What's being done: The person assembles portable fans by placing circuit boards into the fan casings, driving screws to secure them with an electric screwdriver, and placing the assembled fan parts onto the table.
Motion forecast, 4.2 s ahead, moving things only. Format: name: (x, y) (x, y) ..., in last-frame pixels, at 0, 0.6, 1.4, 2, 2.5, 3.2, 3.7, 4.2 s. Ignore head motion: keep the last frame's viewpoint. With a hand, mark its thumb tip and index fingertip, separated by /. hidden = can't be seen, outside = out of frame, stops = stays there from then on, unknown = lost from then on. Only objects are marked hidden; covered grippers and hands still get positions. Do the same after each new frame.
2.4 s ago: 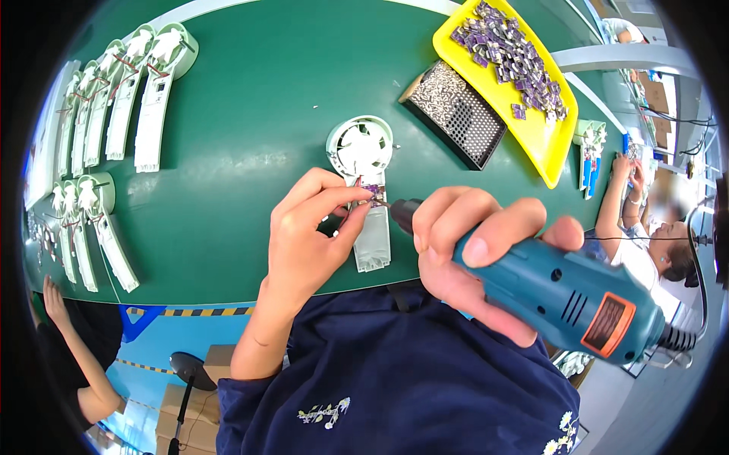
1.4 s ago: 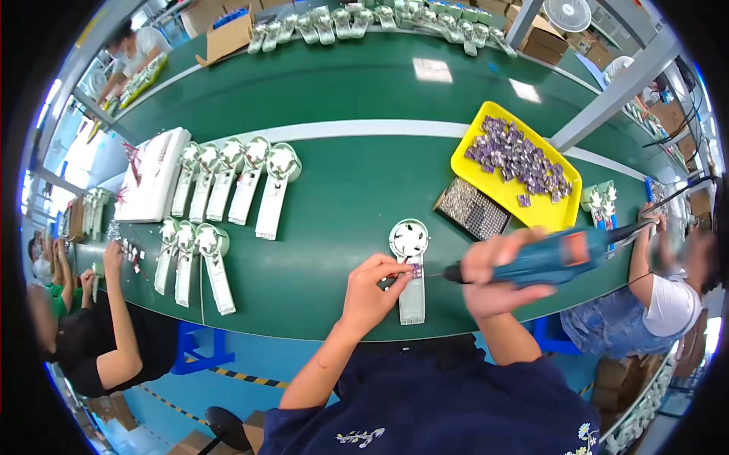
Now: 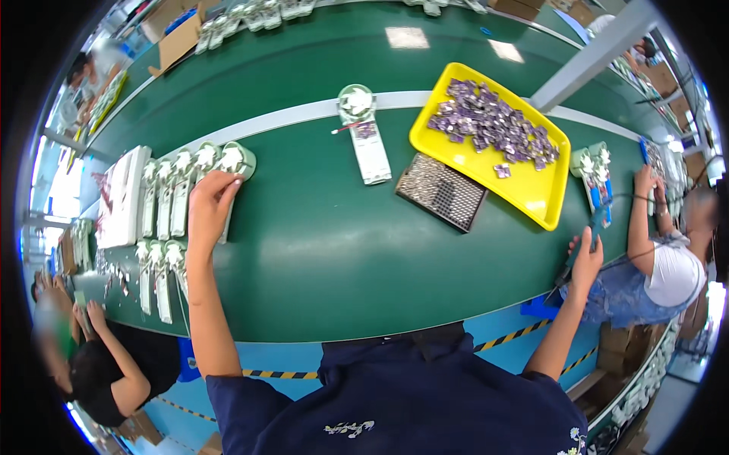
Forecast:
teal electric screwdriver: (585, 241) (572, 225) stops
pale green fan casing: (232, 182) (355, 247) (361, 249) stops
small purple circuit board: (502, 171) (502, 171) (496, 201) (364, 251) (364, 251) (364, 249) (365, 259) (367, 251)
left hand: (233, 185)/(235, 180) (343, 242)/(347, 235) (343, 247)/(350, 240) (343, 247)/(353, 242) (344, 244)/(353, 243) (347, 244)/(353, 244) (366, 263)/(365, 253) (364, 256)/(362, 248)
right hand: (587, 227)/(586, 230) (554, 209)/(564, 191) (502, 200)/(490, 189) (386, 261)/(369, 246) (385, 261)/(370, 249) (383, 261)/(371, 246) (379, 264)/(373, 244) (377, 262)/(373, 239)

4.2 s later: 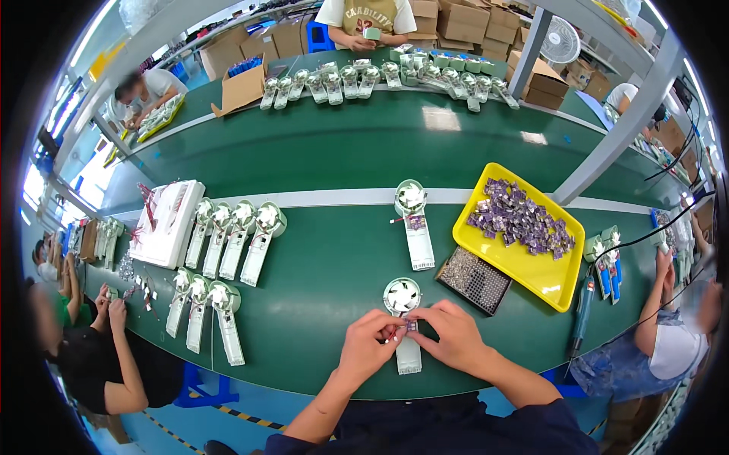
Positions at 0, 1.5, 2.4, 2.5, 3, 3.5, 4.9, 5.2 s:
pale green fan casing: hidden hidden hidden hidden hidden (412, 121) (400, 148) (385, 158)
small purple circuit board: hidden hidden hidden hidden hidden hidden (404, 154) (390, 163)
left hand: (401, 330)/(401, 323) (402, 336)/(402, 327) (356, 231)/(360, 229) (344, 205)/(349, 205) (362, 207)/(366, 209) (374, 220)/(375, 219) stops

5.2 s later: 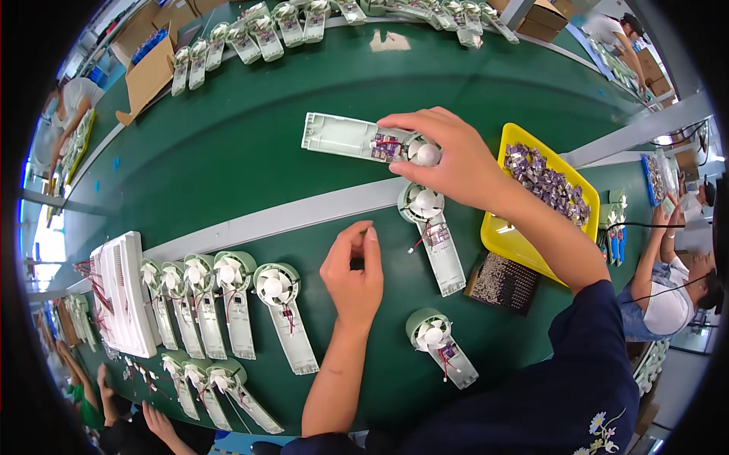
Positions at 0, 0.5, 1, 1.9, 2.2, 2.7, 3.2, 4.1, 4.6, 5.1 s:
pale green fan casing: (382, 144) (364, 230) (407, 349) (397, 398) (383, 384) (387, 405) (390, 397) (393, 358) (403, 374) (399, 380)
small purple circuit board: (387, 147) (373, 223) (404, 318) (400, 377) (387, 380) (397, 409) (402, 394) (390, 339) (399, 358) (397, 366)
left hand: (370, 233)/(369, 226) (347, 238)/(334, 219) (383, 284)/(397, 241) (393, 402)/(410, 323) (396, 405)/(379, 327) (397, 414)/(379, 368) (396, 400)/(374, 352) (398, 363)/(391, 323) (405, 378)/(395, 342) (390, 385)/(362, 343)
right hand: (399, 167)/(386, 125) (407, 230)/(361, 205) (448, 326)/(390, 320) (438, 375)/(382, 395) (432, 388)/(424, 371) (423, 418)/(428, 339) (430, 408)/(444, 322) (475, 353)/(499, 330) (411, 386)/(406, 359) (415, 387)/(407, 367)

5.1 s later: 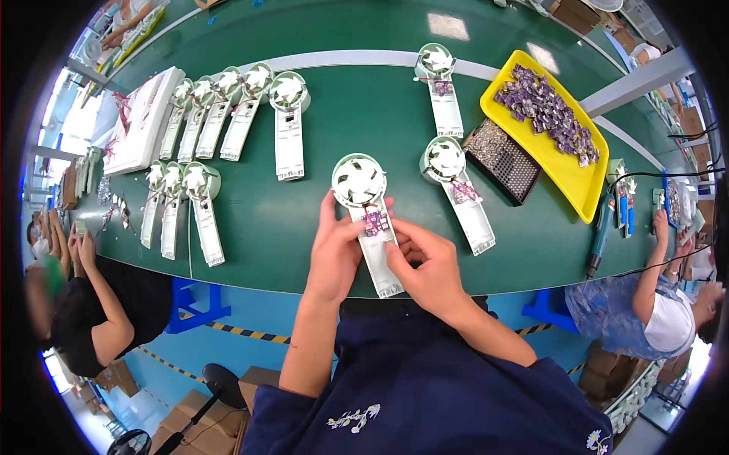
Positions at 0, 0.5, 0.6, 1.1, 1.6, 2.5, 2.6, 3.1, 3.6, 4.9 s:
teal electric screwdriver: (599, 237) (599, 237) (599, 237) (599, 237) (599, 237) (599, 237) (599, 237) (599, 237) (608, 224) (540, 267)
pale green fan casing: (371, 222) (388, 242) (393, 242) (389, 242) (382, 249) (392, 219) (389, 215) (397, 210) (408, 217) (415, 213)
small purple circuit board: (375, 223) (395, 248) (401, 248) (396, 245) (387, 254) (394, 220) (393, 215) (404, 215) (415, 215) (415, 215)
left hand: (360, 224)/(346, 181) (366, 240)/(360, 218) (364, 238)/(360, 216) (333, 228)/(348, 199) (335, 212)/(373, 200) (359, 210)/(347, 187) (364, 221)/(364, 193) (384, 229)/(392, 211) (392, 216)/(399, 205) (404, 233)/(408, 217)
right hand: (387, 248)/(385, 219) (413, 273)/(404, 239) (416, 273)/(407, 238) (415, 268)/(406, 241) (421, 254)/(412, 226) (407, 225)/(413, 215) (407, 223)/(412, 212) (389, 224)/(396, 215) (603, 217)/(621, 216) (546, 342)/(607, 219)

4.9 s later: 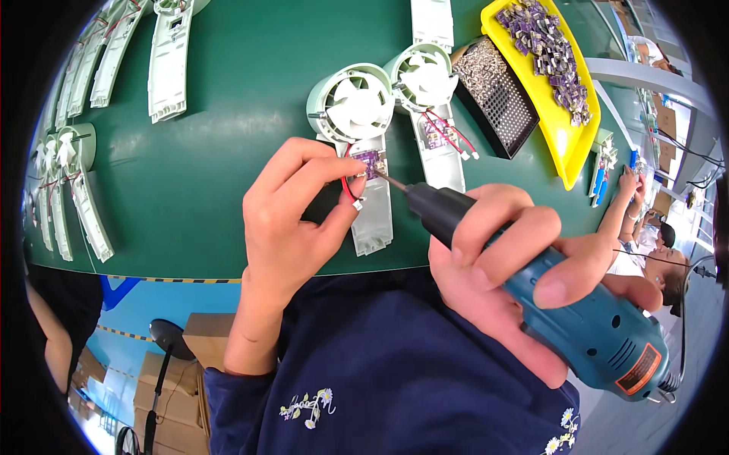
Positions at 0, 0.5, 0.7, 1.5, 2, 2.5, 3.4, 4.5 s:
teal electric screwdriver: (552, 290) (540, 284) (550, 280) (590, 255) (599, 251) (576, 233) (566, 208) (576, 216)
small purple circuit board: (367, 165) (367, 165) (367, 165) (367, 165) (369, 163) (370, 159) (389, 154) (380, 149)
left hand: (343, 184)/(352, 165) (340, 184)/(349, 166) (344, 185)/(352, 165) (346, 183)/(350, 168) (339, 180)/(350, 166) (333, 172)/(341, 160) (334, 166)/(363, 147) (337, 162)/(346, 151)
right hand: (546, 398)/(667, 295) (538, 393)/(662, 277) (544, 390)/(665, 273) (609, 357)/(680, 244) (634, 310)/(661, 212) (597, 236)/(594, 209) (559, 191)/(564, 193) (374, 184)/(376, 120)

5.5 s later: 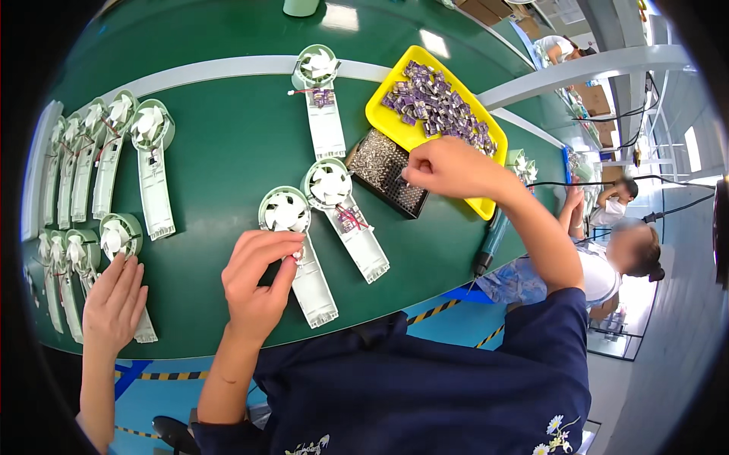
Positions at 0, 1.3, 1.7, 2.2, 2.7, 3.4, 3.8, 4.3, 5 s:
small purple circuit board: hidden (409, 179) (406, 175) (391, 177) (393, 170) (388, 173) (256, 74) hidden hidden
left hand: (290, 256)/(294, 246) (403, 202)/(411, 167) (402, 187)/(410, 164) (388, 187)/(392, 151) (385, 178)/(387, 151) (377, 185)/(375, 128) (220, 106)/(229, 69) (179, 153)/(183, 146) (214, 169)/(216, 161)
right hand: (407, 179)/(420, 178) (417, 180)/(408, 186) (416, 170)/(397, 159) (405, 192)/(404, 174) (404, 184)/(406, 163) (413, 186)/(408, 166) (310, 61)/(297, 30) unknown

